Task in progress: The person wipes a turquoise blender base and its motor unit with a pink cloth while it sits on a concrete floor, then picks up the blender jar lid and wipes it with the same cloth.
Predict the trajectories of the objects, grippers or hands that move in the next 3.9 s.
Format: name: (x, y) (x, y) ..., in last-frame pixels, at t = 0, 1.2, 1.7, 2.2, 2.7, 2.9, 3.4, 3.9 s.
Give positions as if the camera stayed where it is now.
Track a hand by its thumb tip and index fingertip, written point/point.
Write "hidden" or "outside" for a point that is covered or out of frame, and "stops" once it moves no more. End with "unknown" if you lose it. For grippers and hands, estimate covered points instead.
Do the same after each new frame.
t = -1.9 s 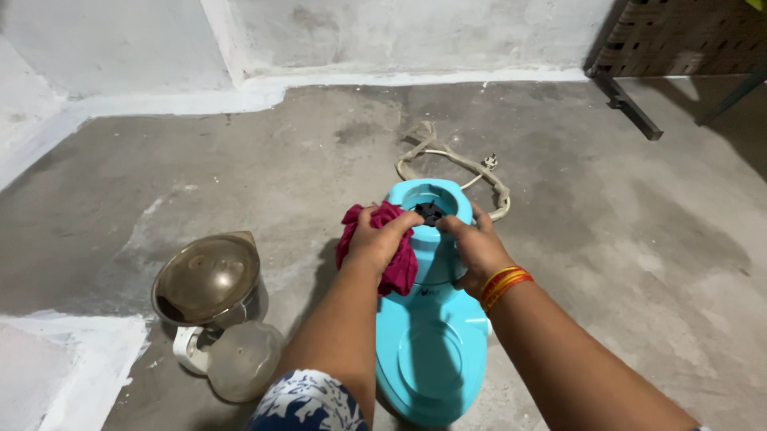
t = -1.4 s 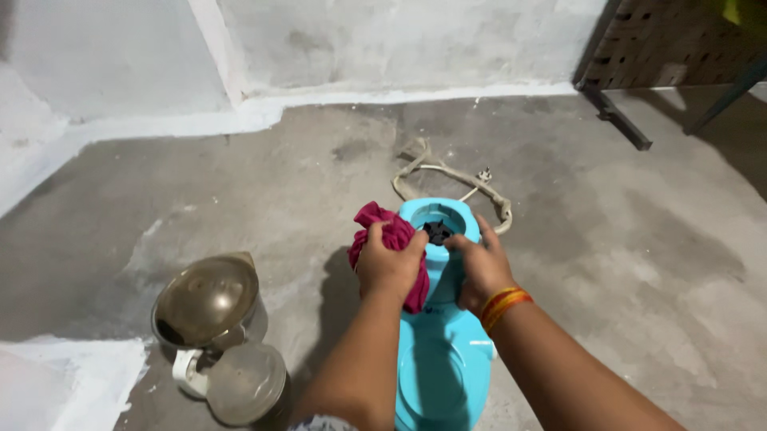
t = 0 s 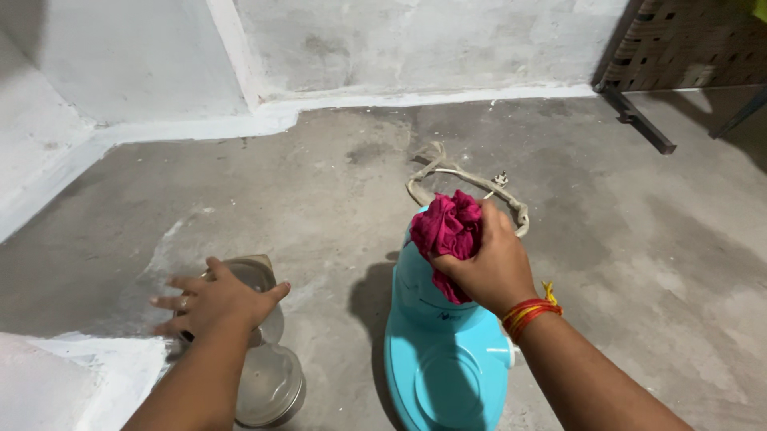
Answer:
pink cloth: (448, 236) (442, 215) (432, 191) (443, 210) (451, 214) (458, 198) (501, 179) (510, 180)
translucent brownish domed jar lid: (234, 293) (432, 198) (439, 170) (457, 189) (462, 202) (437, 197) (480, 221) (468, 208)
left hand: (286, 291)/(210, 262) (397, 160)/(447, 164) (375, 149)/(441, 140) (393, 156)/(454, 152) (410, 166)/(460, 164) (394, 163)/(455, 157) (438, 185)/(481, 194) (423, 177)/(474, 185)
right hand: (439, 258)/(470, 207) (437, 224)/(434, 169) (435, 202)/(432, 150) (442, 214)/(447, 185) (450, 213)/(466, 194) (440, 181)/(447, 155) (502, 160)/(511, 131) (508, 152)/(505, 130)

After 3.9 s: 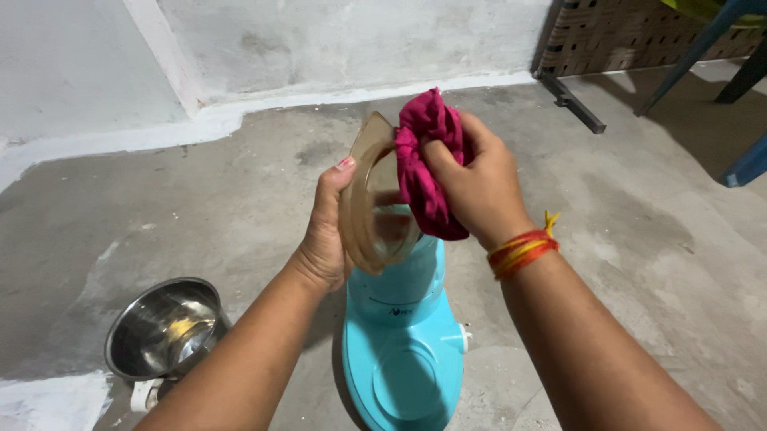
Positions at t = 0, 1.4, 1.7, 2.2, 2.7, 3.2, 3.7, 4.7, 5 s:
pink cloth: (429, 164) (352, 184) (361, 226) (363, 232) (403, 154) (412, 156) (356, 286) (440, 151) (350, 189)
translucent brownish domed jar lid: (379, 195) (328, 164) (308, 161) (304, 166) (363, 207) (362, 200) (311, 161) (305, 171) (311, 168)
left hand: (339, 167)/(400, 172) (294, 146)/(350, 128) (259, 130)/(306, 135) (249, 129)/(296, 127) (341, 149)/(387, 133) (336, 159)/(390, 169) (231, 135)/(297, 104) (285, 144)/(302, 153) (319, 137)/(378, 141)
right hand: (422, 136)/(419, 114) (359, 187)/(350, 124) (362, 257)/(339, 214) (363, 258)/(342, 224) (409, 172)/(393, 119) (419, 168)/(402, 129) (341, 224)/(325, 247) (477, 118)/(465, 107) (337, 244)/(327, 176)

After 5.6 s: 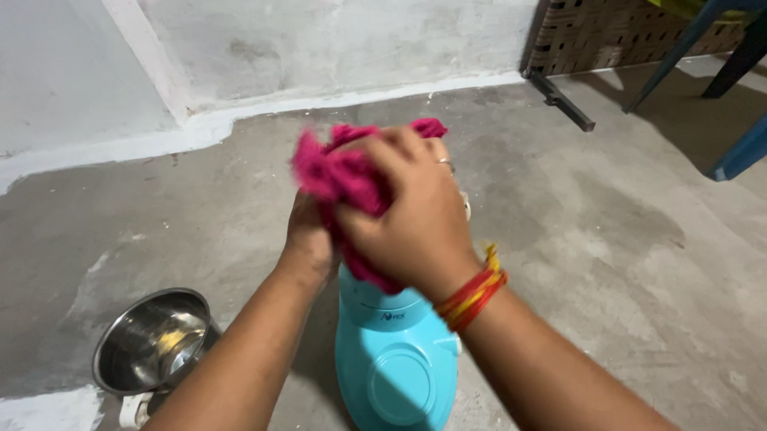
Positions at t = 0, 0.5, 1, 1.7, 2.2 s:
pink cloth: (354, 192) (361, 211) (373, 186) (426, 168) (428, 162)
translucent brownish domed jar lid: (309, 169) (321, 163) (340, 160) (369, 227) (366, 226)
left hand: (304, 156)/(359, 165) (258, 140)/(317, 156) (292, 140)/(360, 138) (368, 164)/(379, 208) (383, 158)/(395, 175)
right hand: (341, 206)/(347, 163) (343, 207)/(371, 158) (360, 190)/(361, 132) (413, 128)/(411, 119) (407, 142)/(434, 101)

